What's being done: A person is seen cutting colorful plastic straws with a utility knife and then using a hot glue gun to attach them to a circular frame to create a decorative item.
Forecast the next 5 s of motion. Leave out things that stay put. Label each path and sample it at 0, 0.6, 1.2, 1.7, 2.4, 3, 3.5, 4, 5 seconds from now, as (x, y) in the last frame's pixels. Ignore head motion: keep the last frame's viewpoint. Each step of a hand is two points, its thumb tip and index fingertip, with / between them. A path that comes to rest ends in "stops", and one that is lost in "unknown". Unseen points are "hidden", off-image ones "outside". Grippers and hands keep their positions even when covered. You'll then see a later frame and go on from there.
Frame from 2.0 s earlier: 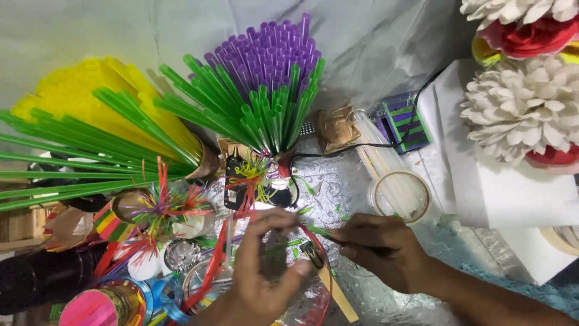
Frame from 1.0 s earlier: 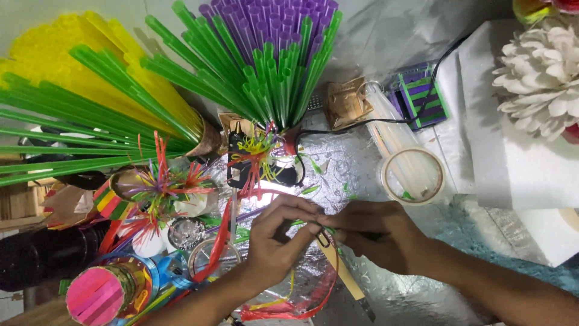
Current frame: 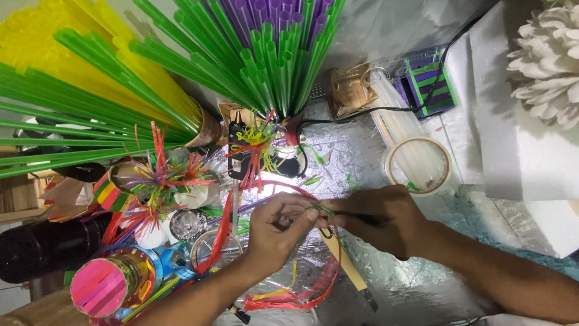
small green straw piece: (322, 209) (324, 221) (335, 221) (322, 205) (319, 209) (324, 225) (319, 206) (326, 218) (326, 220)
left hand: (316, 214)/(315, 207) (316, 214)/(311, 219) (323, 227)/(321, 229) (314, 214)/(312, 213) (317, 217)/(313, 220) (317, 218)/(317, 217) (314, 215)/(314, 217) (318, 223)/(316, 226) (322, 216)/(327, 206)
right hand: (338, 218)/(324, 204) (338, 218)/(320, 209) (389, 159)/(387, 137) (344, 222)/(324, 188) (341, 209)/(324, 203) (336, 225)/(320, 213) (340, 205)/(326, 197) (340, 217)/(323, 210) (337, 219)/(321, 204)

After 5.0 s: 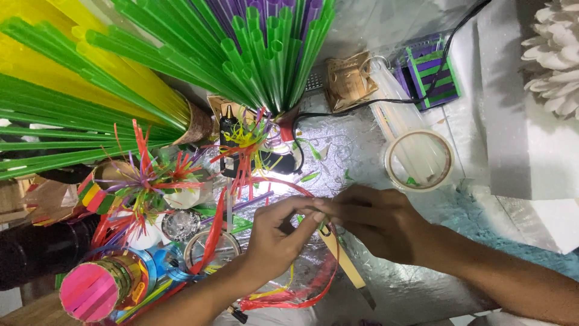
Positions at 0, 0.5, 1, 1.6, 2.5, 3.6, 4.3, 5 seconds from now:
small green straw piece: (324, 220) (298, 194) (286, 191) (279, 185) (303, 210) (280, 195) (292, 198) (303, 199)
black-handled scissors: hidden (357, 196) (347, 189) (346, 204) (347, 211) (334, 221) (340, 225) (337, 226)
left hand: (320, 215)/(324, 204) (295, 198)/(290, 195) (283, 193)/(281, 191) (272, 188)/(267, 186) (285, 220)/(305, 204) (290, 197)/(288, 190) (303, 207)/(278, 200) (307, 209)/(297, 198)
right hand: (335, 219)/(318, 204) (364, 197)/(364, 198) (346, 197)/(355, 187) (393, 208)/(376, 227) (349, 252)/(340, 198) (338, 271)/(330, 213) (349, 275)/(332, 215) (345, 274)/(328, 218)

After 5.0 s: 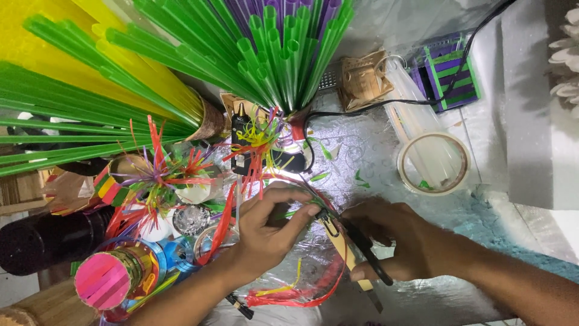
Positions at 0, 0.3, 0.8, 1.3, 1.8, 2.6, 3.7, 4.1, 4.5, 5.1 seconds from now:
left hand: (316, 210)/(307, 198) (314, 208)/(303, 192) (303, 202)/(297, 190) (313, 208)/(301, 200) (312, 208)/(299, 196) (312, 211)/(297, 207) (312, 211)/(296, 208) (310, 212)/(294, 207) (313, 212)/(300, 210) (313, 213)/(302, 212)
right hand: (352, 276)/(337, 219) (350, 276)/(336, 220) (352, 278)/(338, 221) (349, 278)/(336, 222) (342, 278)/(335, 232) (340, 285)/(331, 237) (340, 284)/(332, 236) (345, 291)/(336, 250) (343, 288)/(335, 243) (342, 287)/(333, 237)

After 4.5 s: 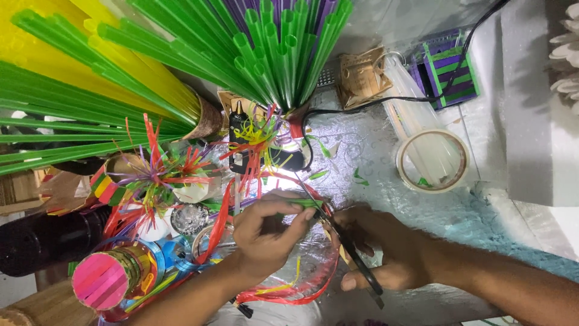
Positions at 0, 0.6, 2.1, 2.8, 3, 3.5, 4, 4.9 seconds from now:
left hand: (311, 211)/(298, 208) (311, 211)/(300, 210) (307, 211)/(294, 193) (302, 211)/(272, 185) (304, 213)/(275, 183) (304, 216)/(270, 175) (313, 214)/(289, 184) (305, 209)/(281, 174)
right hand: (341, 286)/(333, 241) (340, 285)/(332, 236) (340, 279)/(330, 229) (341, 276)/(333, 224) (341, 276)/(333, 225) (341, 273)/(330, 224) (345, 271)/(335, 218) (341, 271)/(332, 223)

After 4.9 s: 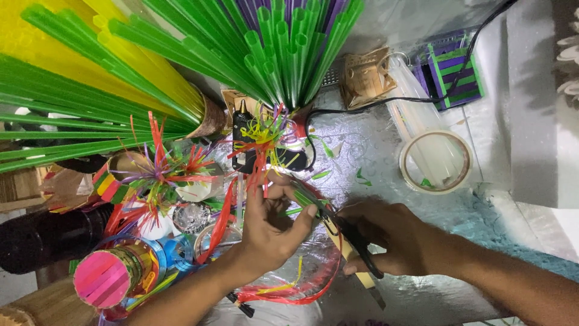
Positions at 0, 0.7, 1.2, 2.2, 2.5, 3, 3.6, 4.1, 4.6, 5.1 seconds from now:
small green straw piece: (306, 199) (306, 203) (310, 205) (312, 204) (312, 205) (312, 192) (305, 191) (306, 185) (312, 190) (306, 187)
black-handled scissors: (341, 225) (341, 224) (342, 225) (345, 226) (349, 225) (353, 214) (351, 214) (352, 214) (348, 218) (344, 221)
left hand: (309, 209)/(285, 173) (312, 212)/(288, 192) (313, 213)/(282, 207) (316, 213)/(283, 206) (318, 214)/(288, 205) (309, 195)/(302, 189) (299, 190)/(312, 182) (304, 191)/(307, 179) (309, 196)/(305, 186) (307, 198)/(294, 179)
right hand: (344, 271)/(335, 223) (345, 271)/(334, 223) (348, 273)/(336, 222) (350, 270)/(337, 221) (352, 267)/(340, 215) (358, 263)/(349, 209) (357, 264)/(348, 209) (357, 263)/(348, 207) (355, 266)/(347, 209) (351, 271)/(341, 214)

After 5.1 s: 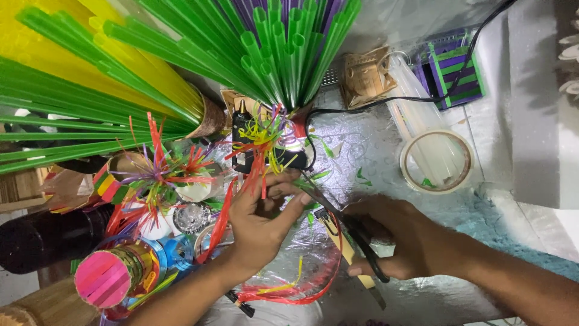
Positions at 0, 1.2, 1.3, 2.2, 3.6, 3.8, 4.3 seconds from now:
left hand: (307, 198)/(294, 179) (311, 196)/(281, 176) (311, 199)/(280, 170) (312, 203)/(279, 179) (310, 205)/(272, 173) (309, 206)/(271, 176) (309, 204)/(272, 178)

